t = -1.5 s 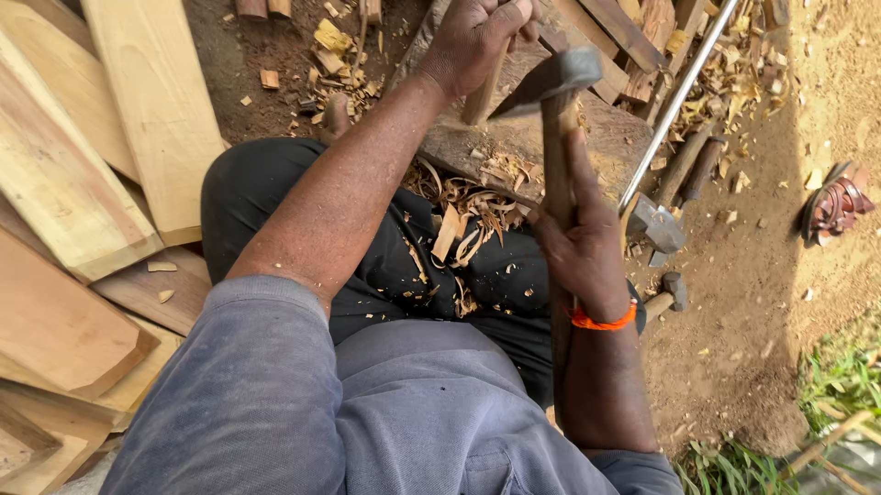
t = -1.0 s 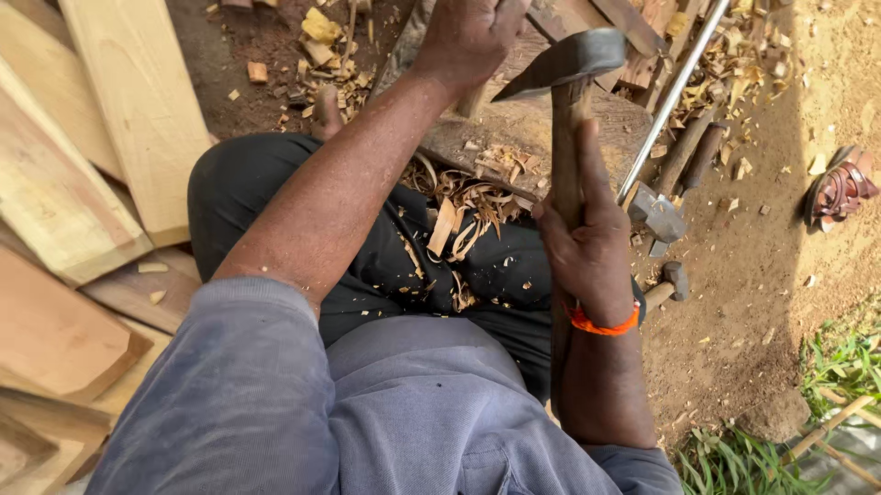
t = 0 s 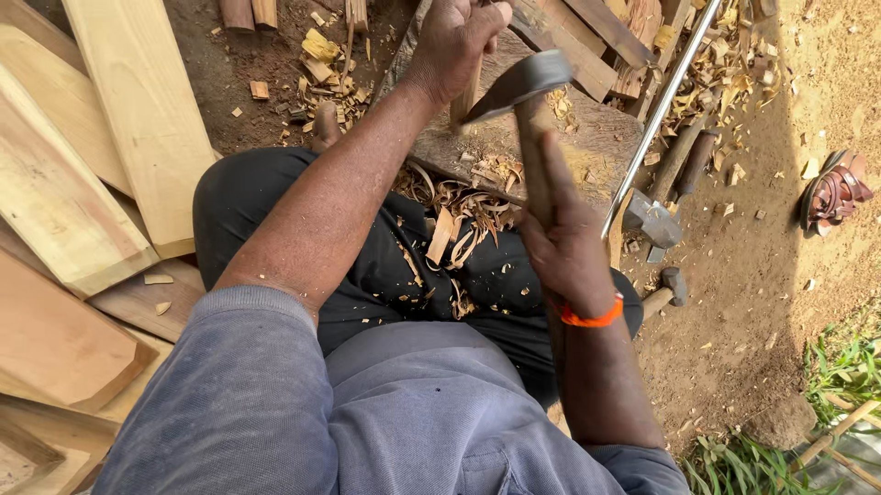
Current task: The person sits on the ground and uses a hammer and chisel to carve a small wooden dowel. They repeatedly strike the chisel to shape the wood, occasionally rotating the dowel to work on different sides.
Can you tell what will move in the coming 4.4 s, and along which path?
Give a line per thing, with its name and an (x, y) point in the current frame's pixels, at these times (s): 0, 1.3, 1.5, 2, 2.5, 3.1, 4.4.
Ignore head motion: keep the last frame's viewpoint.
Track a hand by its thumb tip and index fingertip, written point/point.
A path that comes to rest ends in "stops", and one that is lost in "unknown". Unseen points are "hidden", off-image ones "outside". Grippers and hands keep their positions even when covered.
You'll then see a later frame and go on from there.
wooden-handled adze hammer: (537, 158) (595, 162) (530, 154) (504, 164) (540, 166) (574, 150) (565, 152)
small carved wooden dowel: (468, 85) (467, 77) (467, 82) (460, 88) (488, 75) (485, 92) (546, 253)
left hand: (507, 9)/(503, 13) outside/(503, 16) (503, 0)/(500, 22) (498, 1)/(494, 27) outside/(522, 3) (494, 76)/(470, 67) (552, 277)/(580, 172)
right hand: (537, 223)/(572, 140) (558, 228)/(619, 145) (524, 228)/(555, 139) (503, 223)/(522, 137) (528, 228)/(558, 146) (549, 215)/(593, 128) (542, 216)/(580, 132)

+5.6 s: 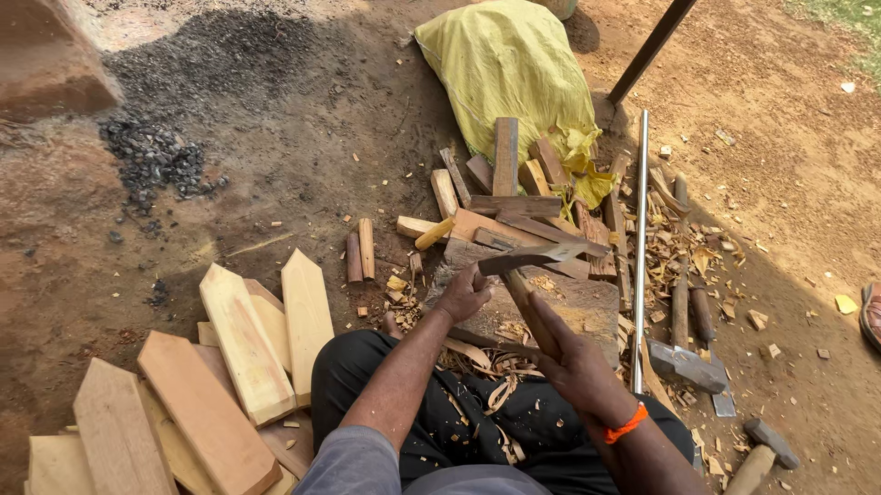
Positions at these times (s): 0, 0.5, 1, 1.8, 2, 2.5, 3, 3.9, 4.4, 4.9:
wooden-handled adze hammer: (530, 305) (515, 327) (518, 327) (528, 258) (457, 298) (455, 301) (462, 292) (493, 271) (462, 295) (505, 261)
small carved wooden dowel: (479, 282) (436, 254) (420, 269) (427, 271) (425, 271) (428, 272) (434, 272) stops
left hand: (487, 289)/(486, 270) (447, 242)/(441, 236) (404, 240)/(416, 250) (431, 252)/(431, 251) (431, 250)/(430, 247) (436, 251)/(433, 249) (439, 254)/(434, 250) (441, 252)/(434, 246) (443, 254)/(431, 244) (442, 242)/(439, 241)
right hand: (533, 355)/(532, 290) (522, 373)/(528, 317) (536, 387)/(527, 325) (513, 323)/(534, 250) (479, 343)/(468, 282) (471, 339)/(460, 277) (483, 332)/(479, 269) (492, 326)/(497, 259) (488, 333)/(490, 271) (496, 319)/(505, 252)

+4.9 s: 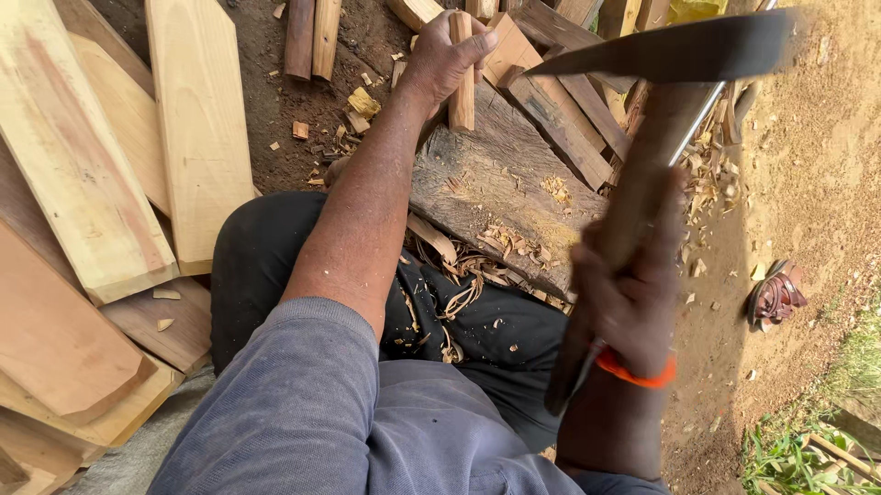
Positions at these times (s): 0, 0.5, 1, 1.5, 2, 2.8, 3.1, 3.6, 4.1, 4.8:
wooden-handled adze hammer: (644, 179) (630, 178) (634, 179) (628, 179) (637, 176) (714, 193) (532, 182) (536, 186) (516, 182) (658, 186)
small carved wooden dowel: (461, 71) (456, 73) (456, 77) (453, 78) (448, 72) (456, 72) (454, 69) (456, 72) (446, 77) (443, 74)
left hand: (495, 41)/(483, 34) (473, 40)/(469, 31) (483, 47)/(475, 33) (478, 31)/(466, 37) (474, 39)/(466, 30) (479, 39)/(469, 31) (478, 40)/(457, 8) (477, 37)/(460, 6) (464, 23)/(460, 24) (453, 27)/(456, 26)
right hand: (567, 246)/(660, 167) (553, 243)/(642, 166) (557, 252)/(644, 170) (554, 253)/(639, 172) (561, 248)/(650, 167) (600, 276)/(714, 216) (517, 240)/(564, 157) (521, 243)/(562, 161) (509, 239)/(546, 158) (578, 265)/(670, 189)

